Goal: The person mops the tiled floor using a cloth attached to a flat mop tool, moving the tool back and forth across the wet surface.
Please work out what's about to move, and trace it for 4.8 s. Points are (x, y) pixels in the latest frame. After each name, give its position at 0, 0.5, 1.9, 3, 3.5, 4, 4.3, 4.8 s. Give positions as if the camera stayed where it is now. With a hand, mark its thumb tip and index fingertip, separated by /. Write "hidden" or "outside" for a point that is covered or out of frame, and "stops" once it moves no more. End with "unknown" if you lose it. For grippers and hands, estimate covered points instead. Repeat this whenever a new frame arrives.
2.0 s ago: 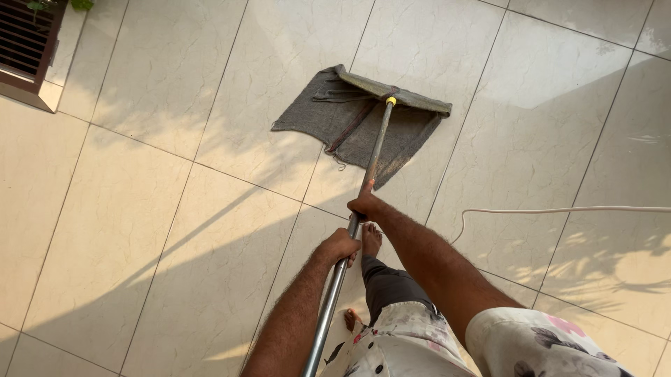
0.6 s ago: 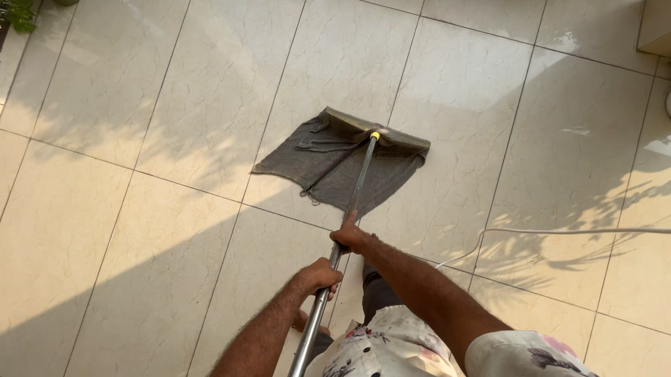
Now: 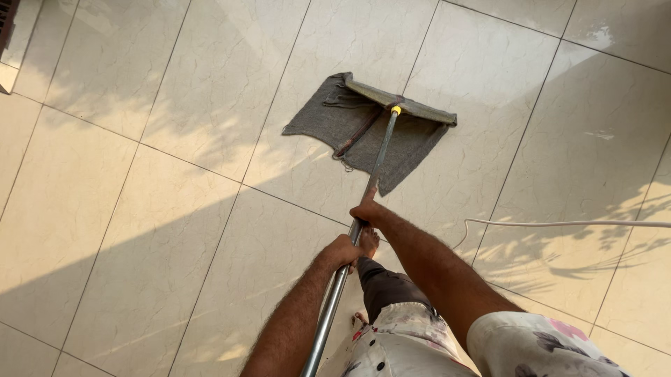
long-handled flat mop with gray cloth: (393, 118) (371, 184) (410, 96) (385, 187) (421, 115) (423, 125) (406, 161) (402, 200)
left hand: (363, 253)/(357, 258) (344, 333)/(329, 336) (377, 225)/(373, 230) (318, 320)/(313, 318) (368, 236)/(363, 239) (374, 252)/(369, 257) (353, 304)/(349, 311) (333, 335)/(328, 339)
right hand: (353, 211)/(381, 188) (332, 288)/(359, 262) (373, 188)/(402, 166) (324, 273)/(360, 255) (369, 201)/(402, 186) (376, 215)/(408, 195) (356, 259)/(387, 237) (343, 287)/(378, 269)

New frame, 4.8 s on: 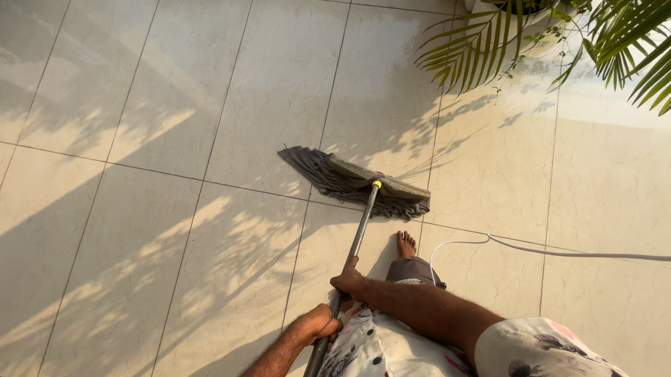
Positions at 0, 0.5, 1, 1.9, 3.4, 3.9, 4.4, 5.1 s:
long-handled flat mop with gray cloth: (375, 188) (380, 118) (383, 92) (359, 196) (358, 173) (337, 186) (344, 112) (339, 140)
left hand: (339, 327)/(334, 332) (359, 241)/(355, 247) (368, 213)/(365, 222) (340, 345)/(336, 353) (335, 308)/(332, 315) (315, 319)/(311, 324) (331, 233)/(325, 240) (316, 272)/(314, 277)
right hand: (334, 281)/(362, 257) (352, 208)/(377, 186) (361, 182)/(386, 159) (328, 300)/(351, 269) (328, 266)/(352, 240) (304, 277)/(330, 249) (320, 201)/(342, 181) (311, 236)/(335, 211)

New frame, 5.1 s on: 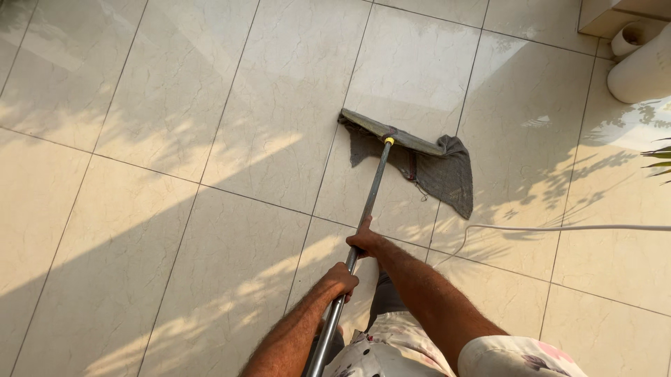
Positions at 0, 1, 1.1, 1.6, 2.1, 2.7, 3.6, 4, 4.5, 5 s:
long-handled flat mop with gray cloth: (387, 148) (361, 139) (367, 127) (382, 85) (357, 163) (328, 159) (370, 79) (349, 146) (312, 165) (313, 107)
left hand: (352, 282)/(351, 286) (337, 261)/(333, 265) (343, 249)/(340, 253) (363, 209)/(358, 212) (317, 295)/(316, 300) (287, 282)/(283, 285) (344, 197)/(339, 198) (299, 271)/(295, 274) (270, 302)/(264, 302) (281, 229)/(280, 232)
right hand: (349, 243)/(375, 219) (330, 226)/(354, 204) (335, 215)/(359, 194) (354, 175)/(378, 152) (316, 254)/(343, 231) (287, 246)/(315, 224) (337, 163)/(362, 143) (300, 235)/(331, 217) (267, 263)/(297, 236) (281, 194)/(307, 171)

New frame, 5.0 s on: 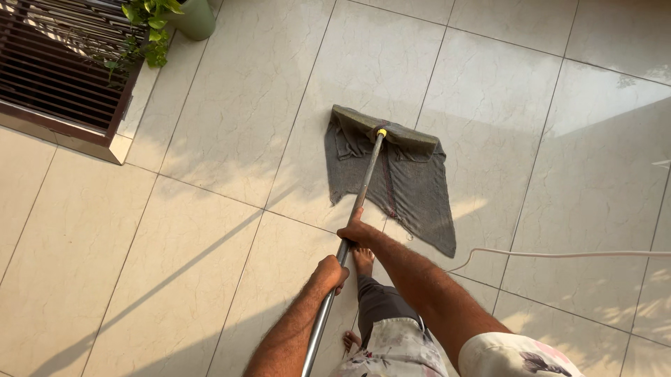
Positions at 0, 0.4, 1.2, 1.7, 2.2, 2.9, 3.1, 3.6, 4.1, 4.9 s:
long-handled flat mop with gray cloth: (379, 142) (395, 85) (351, 190) (302, 191) (312, 95) (305, 136) (280, 162) (237, 171) (248, 93) (217, 105)
left hand: (341, 273)/(340, 276) (363, 203)/(362, 203) (280, 324)/(280, 328) (247, 328)/(248, 333) (276, 196)/(276, 197) (245, 255)/(244, 259) (215, 286)/(214, 290) (181, 312)/(182, 310) (219, 210)/(219, 212) (185, 231)/(183, 238)
right hand: (341, 232)/(367, 207) (364, 168)/(390, 148) (293, 276)/(330, 259) (256, 276)/(288, 238) (287, 170)/(316, 154) (267, 222)/(299, 204) (238, 247)/(274, 230) (197, 270)/(233, 243) (229, 180)/(258, 161) (202, 201)/(233, 177)

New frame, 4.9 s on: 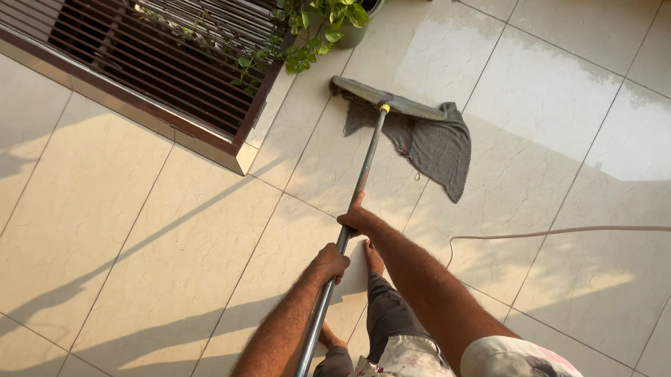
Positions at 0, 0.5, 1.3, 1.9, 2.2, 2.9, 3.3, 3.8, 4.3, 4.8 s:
long-handled flat mop with gray cloth: (383, 115) (370, 208) (419, 140) (468, 139) (446, 184) (471, 231) (559, 175) (595, 143) (548, 237) (531, 258)
left hand: (343, 262)/(341, 270) (324, 376)/outside (355, 278)/(350, 281) (411, 264)/(406, 269) (396, 336)/(391, 340) outside (480, 315)/(473, 318) (529, 277)/(523, 283) outside outside
right hand: (340, 219)/(369, 193) (316, 318)/(348, 284) (354, 231)/(386, 211) (402, 220)/(431, 198) (380, 280)/(408, 251) (400, 324)/(429, 295) (468, 261)/(495, 239) (507, 230)/(536, 205) (469, 340)/(494, 308) (456, 351)/(483, 324)

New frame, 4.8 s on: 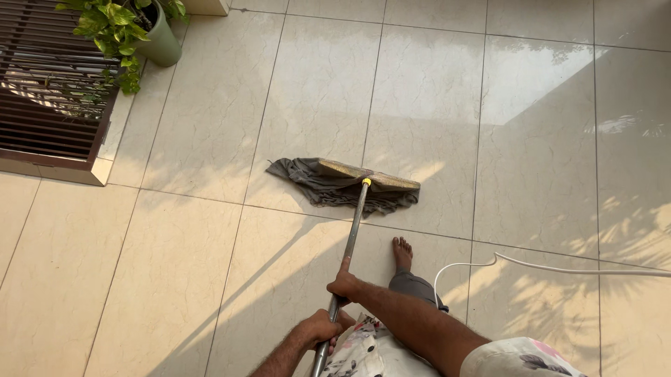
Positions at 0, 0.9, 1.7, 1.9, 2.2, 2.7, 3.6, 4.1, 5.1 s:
long-handled flat mop with gray cloth: (365, 186) (450, 77) (428, 180) (432, 197) (430, 171) (471, 81) (454, 162) (470, 169) (492, 83)
left hand: (339, 330)/(336, 333) (426, 202)/(424, 206) (414, 337)/(408, 340) (400, 342)/(392, 344) (403, 311)/(398, 314) (465, 222)/(458, 226) (454, 309)/(449, 314) (475, 302)/(466, 306) (480, 225)/(473, 231)
right hand: (330, 286)/(356, 258) (412, 169)/(434, 143) (394, 291)/(415, 259) (385, 296)/(412, 269) (390, 268)/(414, 239) (440, 187)/(459, 157) (426, 268)/(449, 240) (441, 263)/(456, 236) (454, 190)/(477, 163)

